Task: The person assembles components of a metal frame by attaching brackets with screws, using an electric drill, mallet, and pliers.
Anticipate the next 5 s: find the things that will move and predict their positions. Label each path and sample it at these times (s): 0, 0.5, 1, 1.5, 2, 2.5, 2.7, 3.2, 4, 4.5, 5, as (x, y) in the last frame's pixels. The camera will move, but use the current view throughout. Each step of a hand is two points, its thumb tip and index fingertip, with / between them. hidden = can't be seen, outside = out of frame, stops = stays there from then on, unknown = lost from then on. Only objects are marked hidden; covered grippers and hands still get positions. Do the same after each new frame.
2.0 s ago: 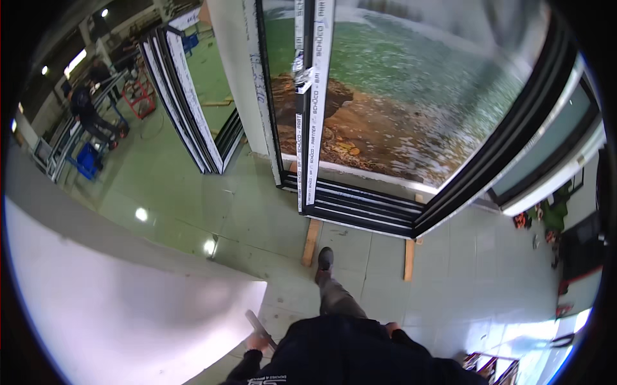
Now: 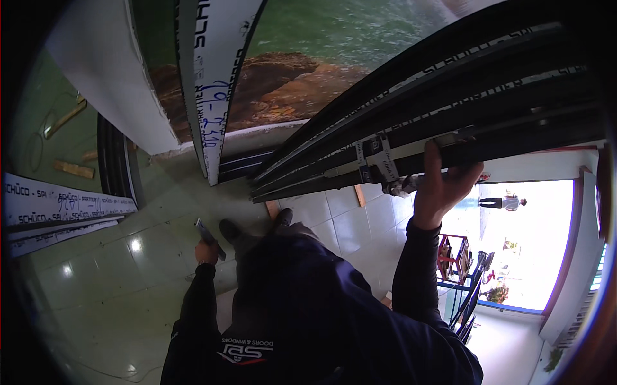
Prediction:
silver metal lock bar: (209, 239) (201, 259) (208, 254) (198, 249) (198, 247) (201, 247) (199, 245) (199, 242) (232, 267) (238, 271) (240, 280)
tape-wrapped door handle: (405, 185) (405, 185) (418, 182) (413, 185) (409, 183) (411, 184) (410, 183) (386, 180) (381, 185) (387, 182) (387, 182)
left hand: (215, 241)/(208, 241) (209, 262)/(203, 262) (215, 254)/(208, 254) (206, 251)/(199, 249) (205, 247)/(197, 248) (208, 249)/(200, 248) (205, 245)/(197, 245) (205, 243)/(197, 243) (248, 267)/(238, 269) (252, 270)/(239, 269) (251, 275)/(243, 280)
right hand: (436, 147)/(468, 142) (433, 141)/(468, 140) (408, 171)/(423, 161) (431, 180)/(429, 167) (437, 170)/(431, 158) (432, 172)/(437, 163) (434, 169)/(433, 163) (403, 171)/(398, 164) (380, 195)/(386, 174) (372, 163)/(381, 150) (368, 171)/(369, 162)

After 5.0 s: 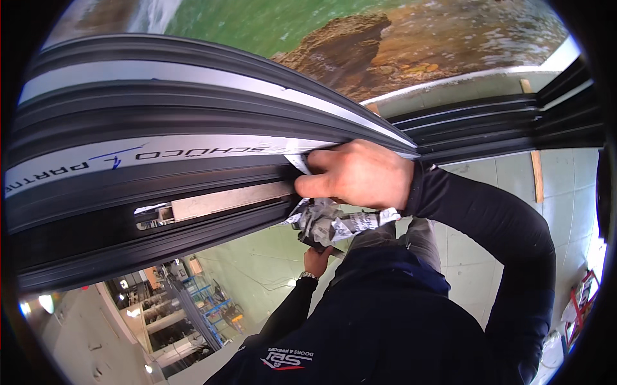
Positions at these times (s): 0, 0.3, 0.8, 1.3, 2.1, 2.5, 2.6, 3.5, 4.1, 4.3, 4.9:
silver metal lock bar: (321, 246) (320, 241) (297, 227) (297, 224) (290, 229) (296, 226) (295, 225) (304, 210) (301, 208) (306, 208) (300, 228)
tape-wrapped door handle: (345, 223) (345, 223) (348, 221) (346, 204) (332, 198) (331, 195) (331, 197) (327, 231) (280, 239) (273, 239) (275, 245)
left hand: (331, 246)/(327, 247) (333, 243)/(329, 243) (304, 224)/(306, 220) (282, 218)/(299, 217) (288, 232)/(293, 213) (302, 228)/(306, 212) (304, 227)/(307, 212) (311, 214)/(314, 204) (308, 214)/(311, 205) (312, 214)/(316, 205) (300, 237)/(305, 224)
right hand: (330, 197)/(313, 189) (336, 194)/(313, 186) (365, 238)/(373, 201) (363, 205)/(373, 196) (348, 200)/(349, 208) (344, 201)/(339, 212) (343, 202)/(333, 215) (310, 220)/(366, 209) (292, 224)/(303, 222) (284, 227)/(310, 212) (318, 246)/(323, 230)

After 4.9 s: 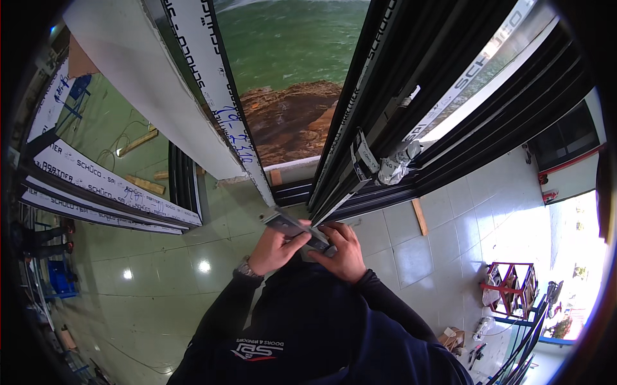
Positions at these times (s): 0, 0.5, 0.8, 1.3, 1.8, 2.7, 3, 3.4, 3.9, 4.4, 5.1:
silver metal lock bar: (299, 231) (358, 231) (394, 232) (432, 233) (482, 268) (466, 300) (469, 305) (485, 340) (504, 333) (512, 348) (482, 339)
left hand: (307, 235)/(307, 225) (332, 254)/(329, 235) (270, 277)/(273, 281) (297, 267)/(293, 261) (433, 219)/(427, 223) (493, 225)/(485, 226) (504, 241)/(497, 243) (509, 285)/(506, 283) (502, 309)/(491, 310) (508, 324)/(501, 324) (484, 343)/(482, 344)
right hand: (316, 249)/(325, 228) (341, 244)/(354, 236) (378, 241)/(390, 236) (418, 241)/(428, 240) (478, 272)/(483, 271) (468, 294)/(463, 296) (473, 297)/(469, 298) (488, 332)/(483, 337) (504, 335)/(501, 341) (513, 349)/(511, 354) (466, 351)/(465, 352)

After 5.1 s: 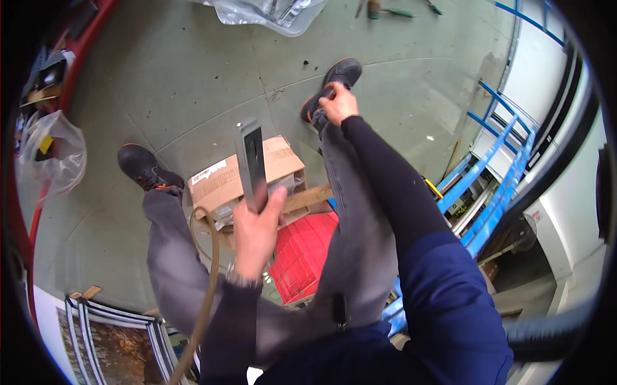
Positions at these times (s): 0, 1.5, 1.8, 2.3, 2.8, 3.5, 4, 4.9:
silver metal lock bar: (253, 171) (382, 44) (441, 26) outside (382, 196) (365, 144) (388, 139) (348, 170)
left hand: (284, 190)/(282, 199) (392, 57)/(397, 68) (448, 38)/(450, 49) (468, 8)/(459, 22) (387, 171)/(386, 169) (357, 149)/(361, 137) (489, 225)/(487, 234) (494, 358)/(501, 371)
right hand: (323, 100)/(328, 89) outside outside outside outside (377, 62)/(359, 42) (419, 120)/(413, 96) (375, 151)/(362, 132)

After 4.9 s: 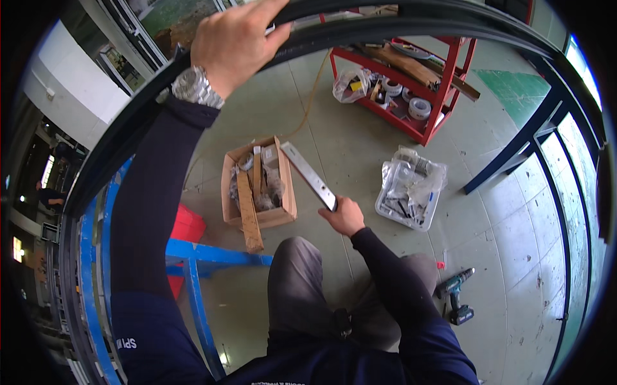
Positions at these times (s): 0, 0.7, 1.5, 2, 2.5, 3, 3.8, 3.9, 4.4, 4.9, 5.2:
silver metal lock bar: (314, 183) (315, 184) (315, 243) (315, 244) (322, 247) (329, 234) (328, 240) (327, 244) (325, 245) (326, 244) (317, 245)
black window handle: hidden hidden hidden hidden (403, 208) (392, 197) (349, 224) (343, 224) (341, 224) (339, 221) (355, 208)
left hand: (284, 23)/outside (298, 185)/(293, 178) (319, 244)/(316, 235) (318, 246)/(317, 238) (330, 253)/(326, 239) (336, 240)/(332, 227) (348, 249)/(345, 237) (346, 251)/(340, 239) (342, 249)/(339, 240) (318, 235)/(335, 237) (317, 232)/(326, 236)
right hand: (321, 211)/(333, 208) (327, 215)/(340, 212) (414, 296)/(419, 298) (417, 254)/(421, 254) (404, 212)/(408, 212) (394, 194)/(388, 194) (350, 199)/(347, 217) (341, 200)/(341, 219) (335, 204)/(337, 217) (330, 209)/(337, 195) (348, 193)/(352, 183)

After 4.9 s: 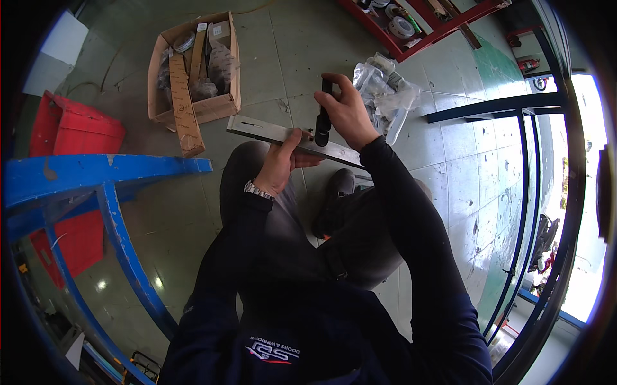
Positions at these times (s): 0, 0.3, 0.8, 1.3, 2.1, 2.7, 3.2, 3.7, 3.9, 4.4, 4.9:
silver metal lock bar: (302, 142) (288, 144) (279, 142) (286, 140) (271, 139) (266, 137) stops
black window handle: (325, 114) (347, 102) (325, 112) (308, 121) (293, 120) (291, 125) (288, 135) (286, 147) (290, 140) (288, 139) (301, 153)
left hand: (294, 129)/(312, 135) (292, 125)/(300, 132) (266, 120)/(279, 119) (271, 118)/(294, 114) (253, 120)/(273, 114) (248, 120)/(265, 115) (249, 120)/(266, 124) (247, 118)/(272, 129) (233, 124)/(272, 129) (224, 129)/(268, 128) (226, 132)/(267, 131)
right hand: (318, 95)/(324, 81) (345, 81)/(346, 71) (320, 91)/(320, 79) (306, 102)/(311, 89) (311, 124)/(312, 114) (301, 137)/(305, 122) (289, 143)/(291, 132) (282, 155)/(282, 135) (281, 150)/(287, 139) (279, 147)/(292, 143) (289, 128)/(289, 148)

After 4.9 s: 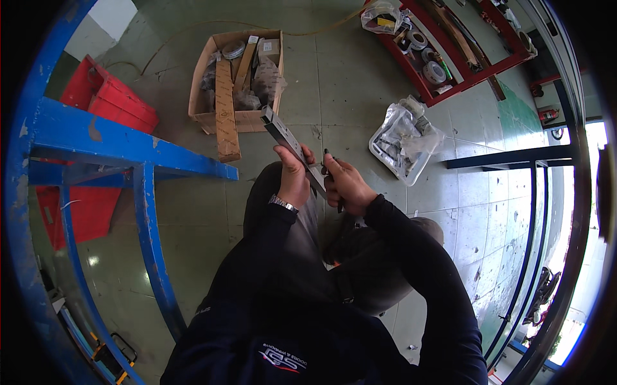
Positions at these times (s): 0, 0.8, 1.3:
black window handle: (333, 180) (317, 146) (319, 144)
right hand: (327, 155)/(322, 173) (316, 170)/(334, 168) (318, 166)/(331, 160)

